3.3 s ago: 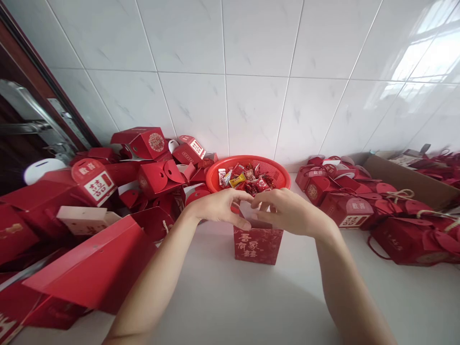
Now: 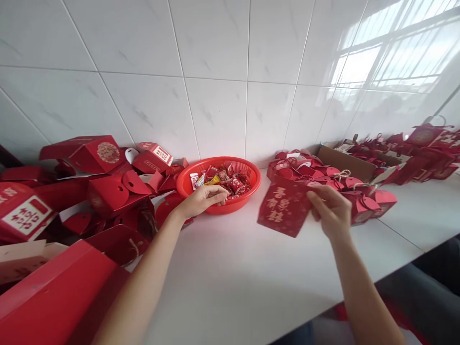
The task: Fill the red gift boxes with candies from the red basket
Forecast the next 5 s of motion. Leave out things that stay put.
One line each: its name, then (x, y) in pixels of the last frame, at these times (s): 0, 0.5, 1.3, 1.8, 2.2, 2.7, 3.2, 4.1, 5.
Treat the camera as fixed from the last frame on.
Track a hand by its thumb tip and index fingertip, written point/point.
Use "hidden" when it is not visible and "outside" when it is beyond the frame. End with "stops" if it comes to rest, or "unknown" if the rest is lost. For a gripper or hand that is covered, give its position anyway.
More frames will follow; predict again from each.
red gift box with gold characters and floral pattern: (285, 206) (326, 205) stops
plain red gift box with oval window: (54, 299) (54, 299) (54, 299) (51, 326) (162, 277) (225, 232) (225, 231) (220, 231) (219, 235)
left hand: (229, 195)/(228, 200) (230, 201)/(230, 199) (224, 209)/(229, 205) (71, 267)/(77, 240) (148, 220)/(163, 213) (217, 197)/(216, 208) (221, 206)/(220, 202) (223, 195)/(217, 205) (241, 187)/(243, 185)
right hand: (308, 192)/(308, 192) (343, 198)/(344, 204) (280, 207)/(277, 205) (248, 238)/(242, 239) (242, 250)/(237, 241) (245, 231)/(242, 230) (246, 224)/(242, 231) (243, 229)/(235, 226) (244, 231)/(238, 228)

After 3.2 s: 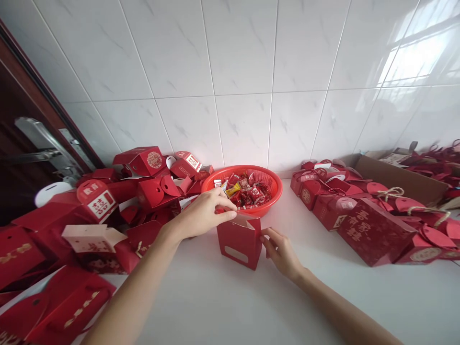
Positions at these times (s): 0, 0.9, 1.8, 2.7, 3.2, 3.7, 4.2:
left hand: (236, 215)/(236, 210) (239, 204)/(234, 213) (262, 196)/(263, 194) (251, 182)/(250, 190) (231, 189)/(234, 188) (233, 213)/(240, 201) (238, 192)/(243, 184)
right hand: (262, 237)/(258, 243) (259, 241)/(251, 236) (261, 244)/(254, 239) (266, 196)/(265, 196) (256, 172)/(258, 174) stops

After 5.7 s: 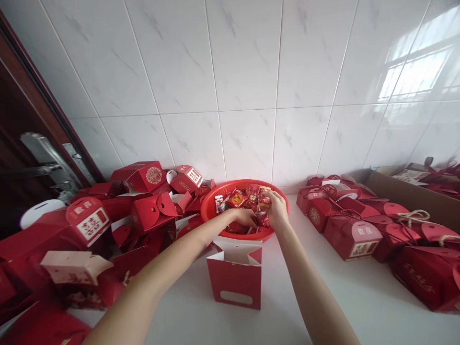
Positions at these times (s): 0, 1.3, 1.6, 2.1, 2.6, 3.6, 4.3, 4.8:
handful of red-wrapped candies: (264, 199) (261, 197) (267, 198) (271, 197) (278, 196) (270, 198) stops
right hand: (263, 192)/(267, 195) (260, 192)/(264, 194) (267, 190)/(270, 192) (271, 190)/(274, 191) (279, 188)/(281, 189) (269, 191)/(273, 191) (264, 189)/(267, 190) (266, 189)/(269, 190)

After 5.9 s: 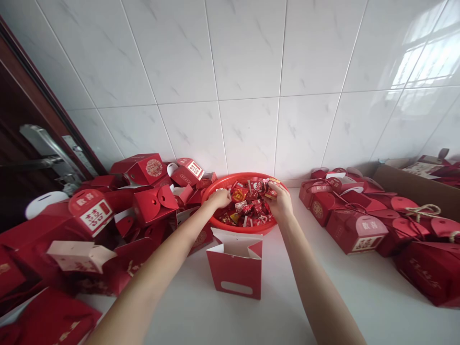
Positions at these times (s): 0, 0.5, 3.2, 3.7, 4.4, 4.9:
handful of red-wrapped candies: (270, 190) (270, 190) (270, 194) (270, 190) (251, 205) (245, 211)
left hand: (228, 204)/(231, 204) (235, 201)/(233, 200) (252, 281)/(281, 272) (224, 230)/(231, 210) (228, 236)/(238, 231) (225, 246)/(231, 247)
right hand: (267, 183)/(270, 184) (267, 182)/(270, 183) (267, 184)/(270, 184) (269, 182)/(274, 181) (254, 197)/(252, 194) (244, 209)/(242, 205)

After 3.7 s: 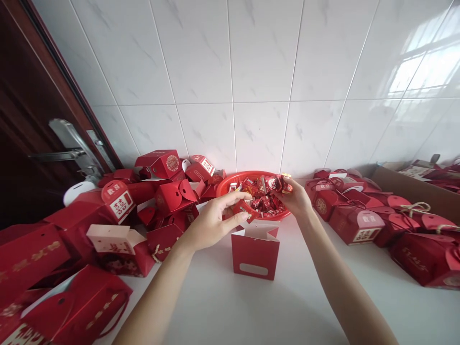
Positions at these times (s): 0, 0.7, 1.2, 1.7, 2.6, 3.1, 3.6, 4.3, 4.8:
handful of red-wrapped candies: (283, 185) (279, 190) (275, 195) (271, 199) (264, 206) (263, 208) (260, 229) (256, 263) (256, 263)
left hand: (250, 214)/(253, 199) (252, 221)/(257, 218) (249, 229)/(253, 230) (251, 235)/(252, 214) (252, 231)/(252, 212) (252, 233)/(253, 214) stops
right hand: (281, 177)/(285, 177) (280, 185)/(277, 183) (272, 195)/(268, 193) unknown

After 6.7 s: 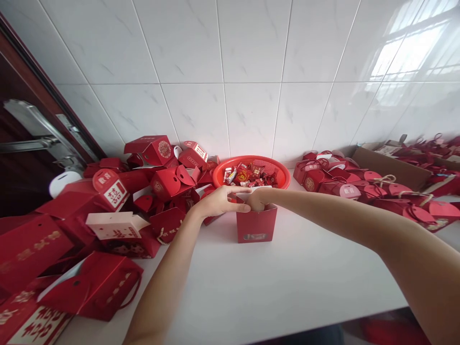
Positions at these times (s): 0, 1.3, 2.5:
plain red gift box with oval window: (257, 222) (260, 215) (263, 212)
handful of red-wrapped candies: (255, 236) (261, 228) (263, 225)
left hand: (250, 211)/(253, 189) (253, 199)/(257, 180) (254, 196)/(252, 194)

